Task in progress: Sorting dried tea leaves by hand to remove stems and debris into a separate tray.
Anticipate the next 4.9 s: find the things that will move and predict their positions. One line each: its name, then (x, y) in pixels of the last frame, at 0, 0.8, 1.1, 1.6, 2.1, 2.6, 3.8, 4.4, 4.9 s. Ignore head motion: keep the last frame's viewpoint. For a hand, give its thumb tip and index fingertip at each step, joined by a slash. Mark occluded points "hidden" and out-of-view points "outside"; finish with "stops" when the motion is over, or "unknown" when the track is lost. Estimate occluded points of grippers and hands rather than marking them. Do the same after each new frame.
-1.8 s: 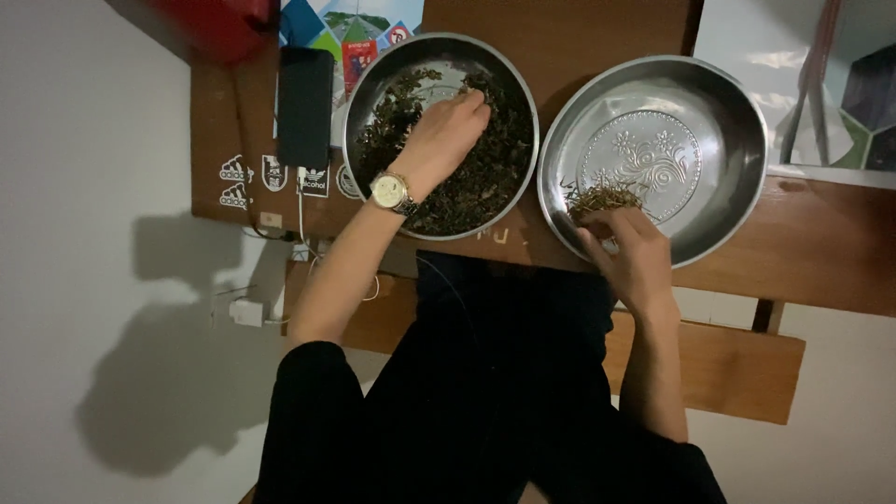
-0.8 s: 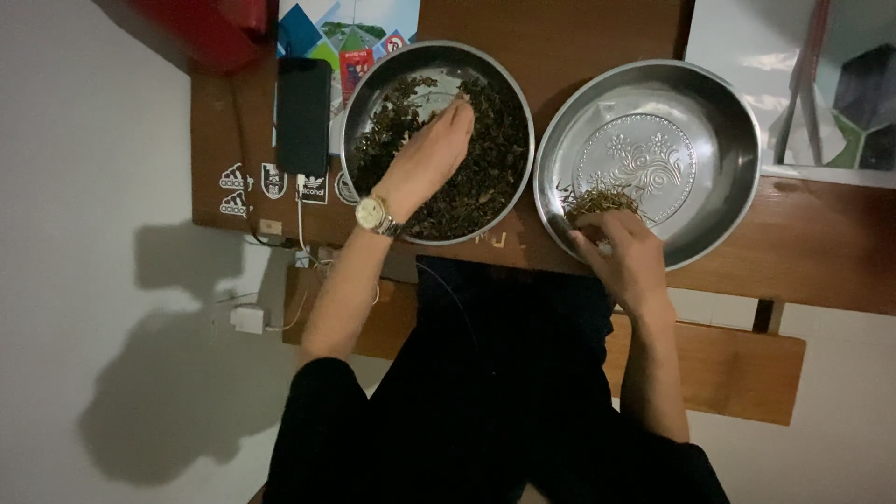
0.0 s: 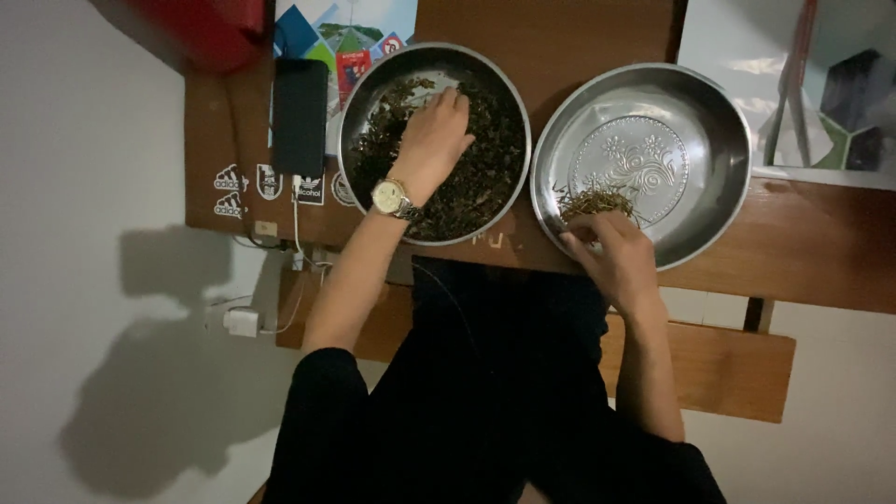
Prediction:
left hand: (468, 139)/(461, 110) (461, 129)/(455, 119) (447, 127)/(456, 120) (435, 129)/(457, 107) (454, 118)/(454, 130) (465, 160)/(464, 166) (396, 162)/(394, 173) (385, 109)/(390, 90) (386, 99)/(402, 95)
right hand: (566, 235)/(573, 225) (566, 237)/(574, 225) (567, 237)/(574, 225) (566, 237)/(573, 226) (563, 238)/(573, 226) (520, 197)/(525, 188) (574, 183)/(572, 188) (603, 203)/(608, 212) (602, 203)/(605, 216)

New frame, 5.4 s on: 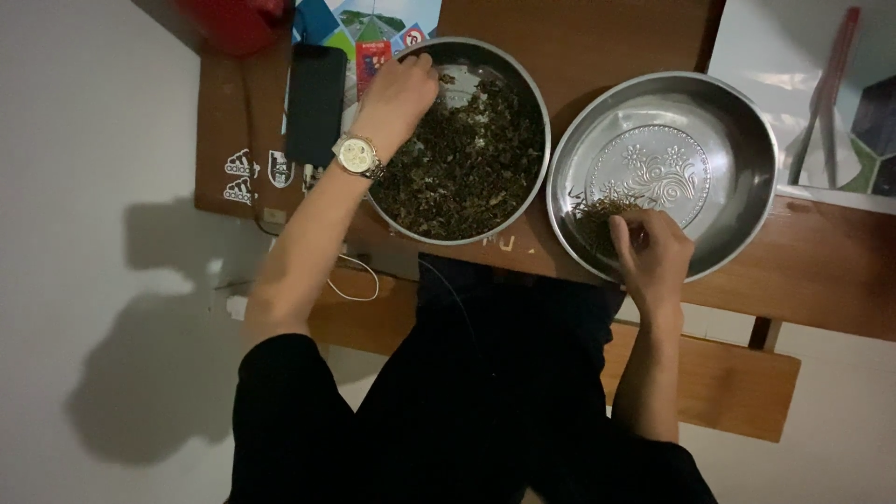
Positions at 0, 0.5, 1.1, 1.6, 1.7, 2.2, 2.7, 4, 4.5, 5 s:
small dried tea stem: hidden hidden hidden (524, 219) (531, 218) (570, 213) (613, 212) hidden hidden hidden
left hand: (410, 92)/(423, 86) (403, 92)/(419, 87) (492, 180)/(491, 186) (518, 224)/(522, 225) (525, 223)/(529, 224) (563, 222)/(573, 213) (601, 224)/(609, 212) (616, 221)/(630, 211) (613, 220)/(639, 211) (618, 220)/(640, 210)
right hand: (617, 216)/(619, 228) (613, 218)/(615, 226) (549, 220)/(557, 220) (525, 219)/(525, 216) (532, 219)/(533, 216) (572, 217)/(571, 213) (620, 217)/(625, 214) (671, 225)/(670, 228) unknown

